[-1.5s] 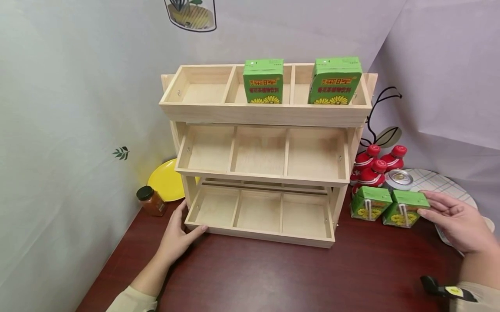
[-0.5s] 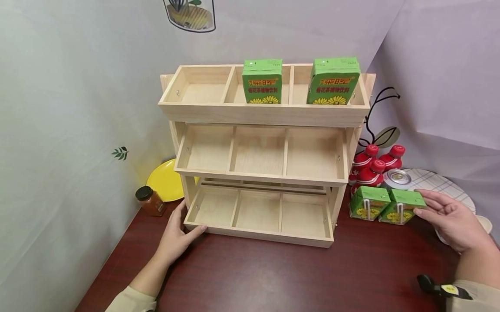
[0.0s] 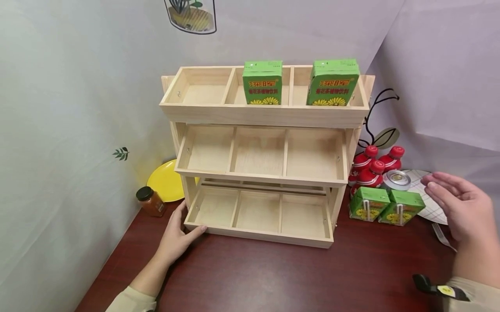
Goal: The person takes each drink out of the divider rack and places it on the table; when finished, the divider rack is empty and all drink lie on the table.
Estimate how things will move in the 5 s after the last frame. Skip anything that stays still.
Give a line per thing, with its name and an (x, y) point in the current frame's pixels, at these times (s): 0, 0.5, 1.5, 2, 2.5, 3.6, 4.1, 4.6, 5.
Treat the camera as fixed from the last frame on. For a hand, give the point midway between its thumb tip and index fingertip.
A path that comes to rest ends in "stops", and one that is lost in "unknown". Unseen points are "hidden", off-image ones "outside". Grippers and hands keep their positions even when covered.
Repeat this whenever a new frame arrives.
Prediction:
green drink carton: (333, 84) (333, 84) (333, 84) (332, 84) (334, 85) (369, 74) (387, 79) (402, 119) (403, 154)
right hand: (434, 181) (431, 160) (360, 84) (347, 74) (346, 77) (398, 69) (422, 78) (445, 127) (443, 163)

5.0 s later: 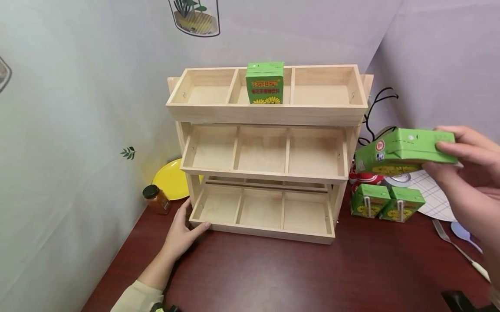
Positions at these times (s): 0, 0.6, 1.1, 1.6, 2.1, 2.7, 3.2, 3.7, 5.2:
green drink carton: (402, 152) (394, 190) (383, 210) (374, 224) (374, 226) (373, 226) (374, 224) (374, 222) (365, 223)
right hand: (437, 158) (427, 194) (410, 216) (392, 224) (392, 227) (389, 232) (387, 229) (388, 228) (386, 178)

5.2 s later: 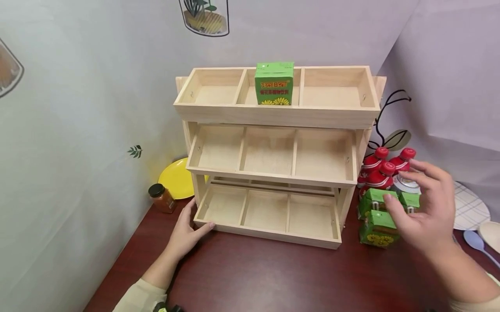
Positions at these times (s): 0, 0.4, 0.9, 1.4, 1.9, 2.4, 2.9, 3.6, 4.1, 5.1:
green drink carton: (274, 84) (274, 84) (274, 84) (274, 84) (274, 84) (274, 84) (274, 84) (274, 85) (274, 84) (284, 91)
right hand: (397, 183) (394, 159) (379, 132) (352, 119) (330, 97) (290, 83) (278, 74) (275, 81) (277, 84) (291, 88)

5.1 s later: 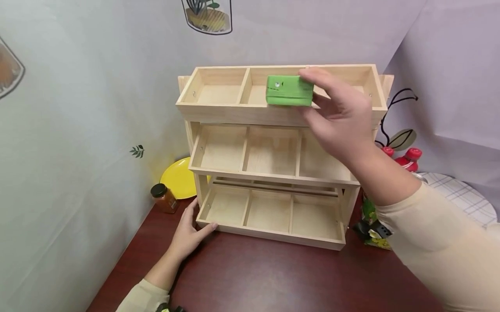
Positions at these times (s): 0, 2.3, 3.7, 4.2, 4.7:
green drink carton: (290, 90) hidden hidden hidden (443, 237)

